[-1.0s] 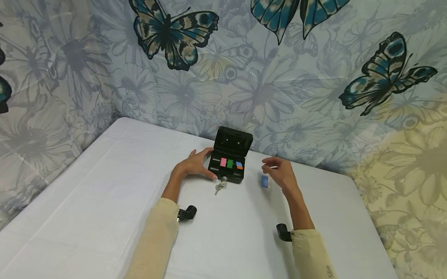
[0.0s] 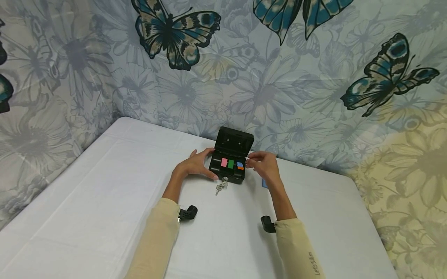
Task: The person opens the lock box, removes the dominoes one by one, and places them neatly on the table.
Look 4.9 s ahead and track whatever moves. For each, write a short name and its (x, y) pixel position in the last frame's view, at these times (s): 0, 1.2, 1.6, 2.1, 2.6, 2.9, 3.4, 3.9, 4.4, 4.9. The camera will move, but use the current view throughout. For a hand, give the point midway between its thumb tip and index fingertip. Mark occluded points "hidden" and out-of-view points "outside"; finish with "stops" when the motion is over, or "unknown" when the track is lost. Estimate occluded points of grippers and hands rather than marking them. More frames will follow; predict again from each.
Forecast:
right hand: (255, 159) (234, 157) (233, 157) (233, 160) (231, 159) stops

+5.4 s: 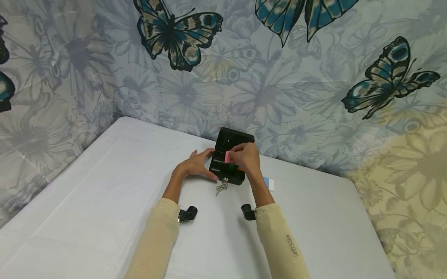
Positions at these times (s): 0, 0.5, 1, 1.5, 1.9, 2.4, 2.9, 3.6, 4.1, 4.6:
pink domino: (228, 157) (233, 158) (248, 163) (263, 169) (274, 174) (281, 184) (277, 186) stops
right hand: (236, 153) (243, 155) (257, 160) (273, 166) (283, 171) (291, 183) (287, 184) (287, 186) (289, 180) (283, 173)

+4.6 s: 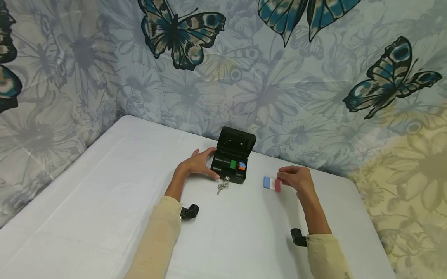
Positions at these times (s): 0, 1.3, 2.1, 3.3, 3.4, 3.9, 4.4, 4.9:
green domino: (233, 164) (233, 164) hidden (227, 162) (226, 162) (226, 162) (227, 159) (229, 156)
right hand: (285, 172) (239, 156) (231, 154) (238, 157) (237, 158) (235, 159) (234, 159) (238, 154)

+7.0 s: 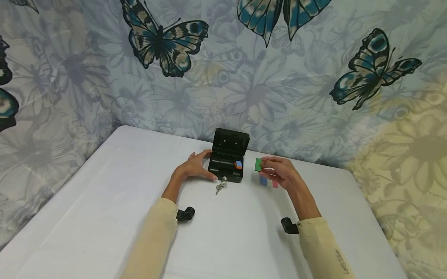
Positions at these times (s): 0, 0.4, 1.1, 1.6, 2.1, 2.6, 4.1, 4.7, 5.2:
green domino: (258, 165) (265, 166) (275, 171) (282, 179) (280, 182) (280, 183) hidden (279, 182) (279, 182)
right hand: (267, 162) (273, 163) (283, 168) (289, 176) (289, 180) (289, 181) (259, 161) (249, 161) (246, 161)

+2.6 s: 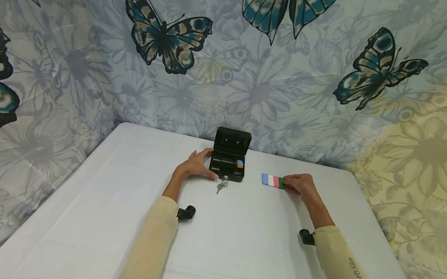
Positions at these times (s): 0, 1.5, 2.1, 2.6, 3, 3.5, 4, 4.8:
light blue domino: (240, 163) (240, 163) (240, 163) (239, 161) (239, 160) (237, 161) (236, 161) (244, 154)
right hand: (291, 181) (260, 160) (250, 160) (248, 161) (247, 161) (246, 163) (245, 166) (251, 158)

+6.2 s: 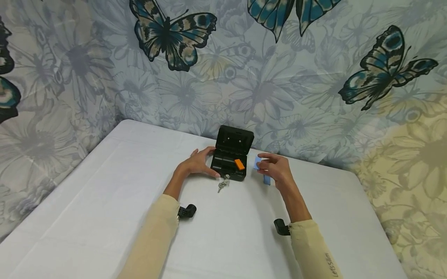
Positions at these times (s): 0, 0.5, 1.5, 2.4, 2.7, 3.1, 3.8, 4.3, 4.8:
light blue domino: (258, 163) (266, 165) (291, 177) (289, 184) stops
right hand: (265, 160) (275, 163) (299, 174) (298, 182) (297, 183) (297, 183) (300, 178) (293, 172) (282, 167)

